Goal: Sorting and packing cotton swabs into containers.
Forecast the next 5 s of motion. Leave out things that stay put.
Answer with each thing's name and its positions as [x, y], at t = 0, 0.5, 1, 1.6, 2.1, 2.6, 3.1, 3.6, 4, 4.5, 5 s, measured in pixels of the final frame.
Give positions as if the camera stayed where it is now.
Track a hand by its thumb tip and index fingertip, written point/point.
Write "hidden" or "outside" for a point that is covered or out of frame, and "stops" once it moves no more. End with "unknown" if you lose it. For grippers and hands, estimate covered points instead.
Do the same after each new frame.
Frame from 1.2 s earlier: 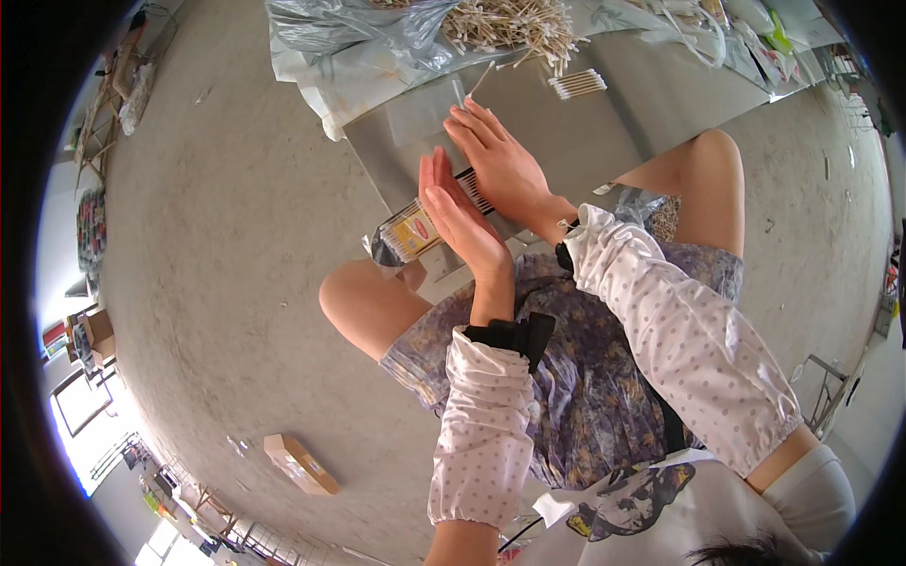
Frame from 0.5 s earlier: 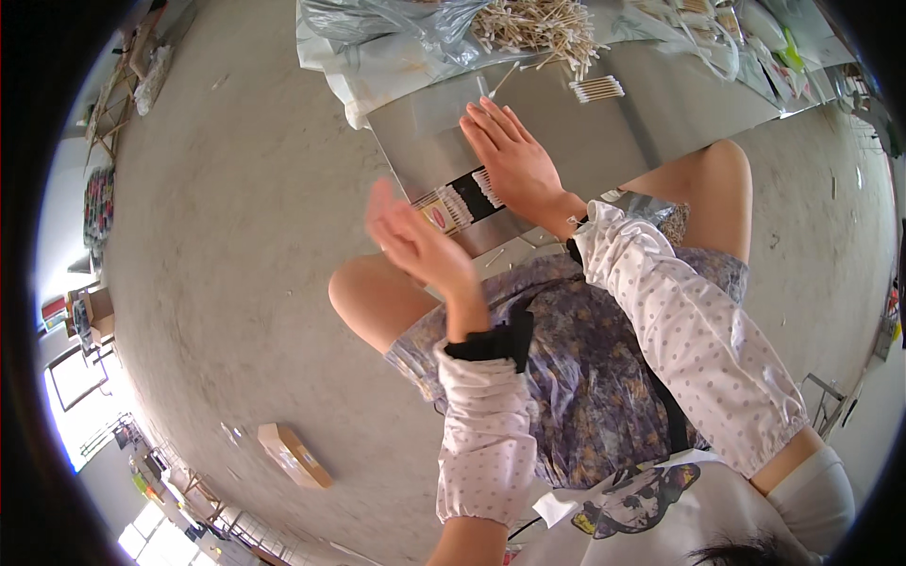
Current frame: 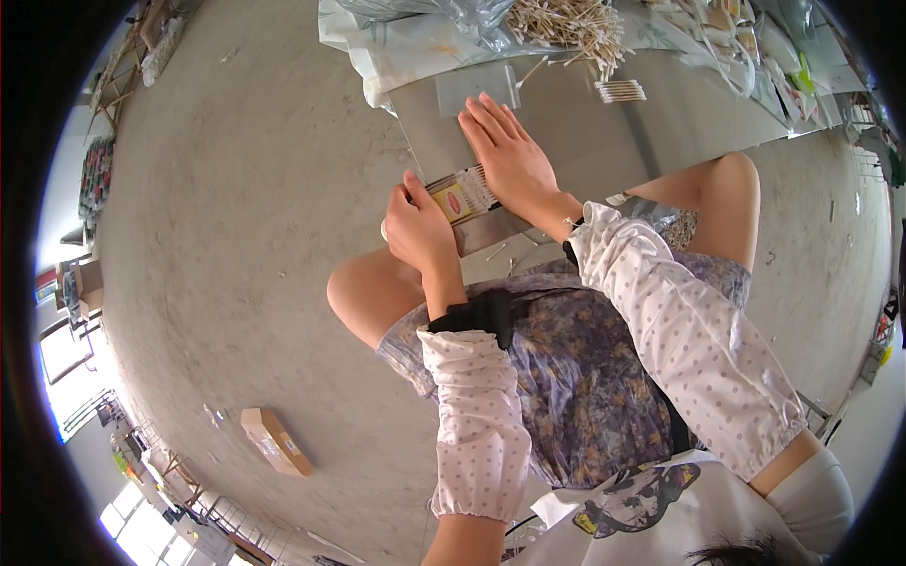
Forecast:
clear printed swab packet: [450, 201] [447, 204] [446, 203] [450, 199] [469, 201] stops
small bunch of cotton swabs: [620, 91] [620, 91] [620, 91] [620, 91] [619, 101] [618, 112] [599, 127] [607, 125] [615, 127] [614, 123] [621, 135]
left hand: [407, 174]/[416, 197] [410, 171]/[428, 194] [417, 170]/[429, 182] [477, 178]/[460, 163] [589, 90]/[584, 77] [563, 107]/[550, 103] [565, 159]/[545, 127] [568, 156]/[559, 115] [575, 146]/[576, 117] [569, 144]/[571, 120] [577, 153]/[580, 130]
right hand: [480, 148]/[467, 115] [483, 149]/[467, 116] [442, 153]/[426, 127] [625, 151]/[631, 104] [589, 123]/[591, 90] [603, 129]/[595, 120] [590, 144]/[581, 115] [600, 136]/[589, 88] [624, 120]/[606, 97] [616, 123]/[610, 117] [615, 112]/[616, 113]

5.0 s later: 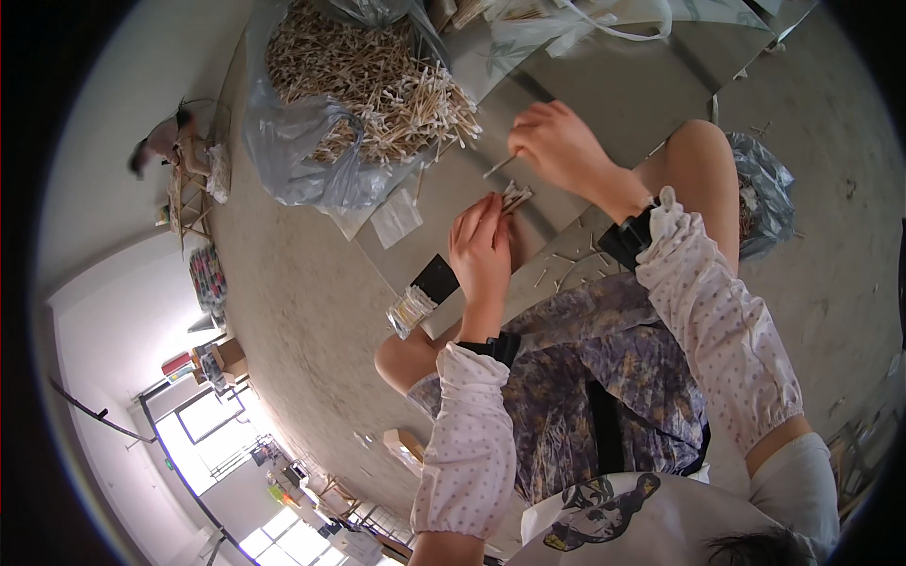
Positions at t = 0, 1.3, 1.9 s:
small bunch of cotton swabs: [514, 197] [487, 212] [489, 205]
left hand: [503, 217]/[496, 196] [479, 217]/[471, 201] [462, 221]/[458, 218]
right hand: [525, 154]/[526, 155] [502, 208]/[478, 178] [510, 207]/[485, 163]

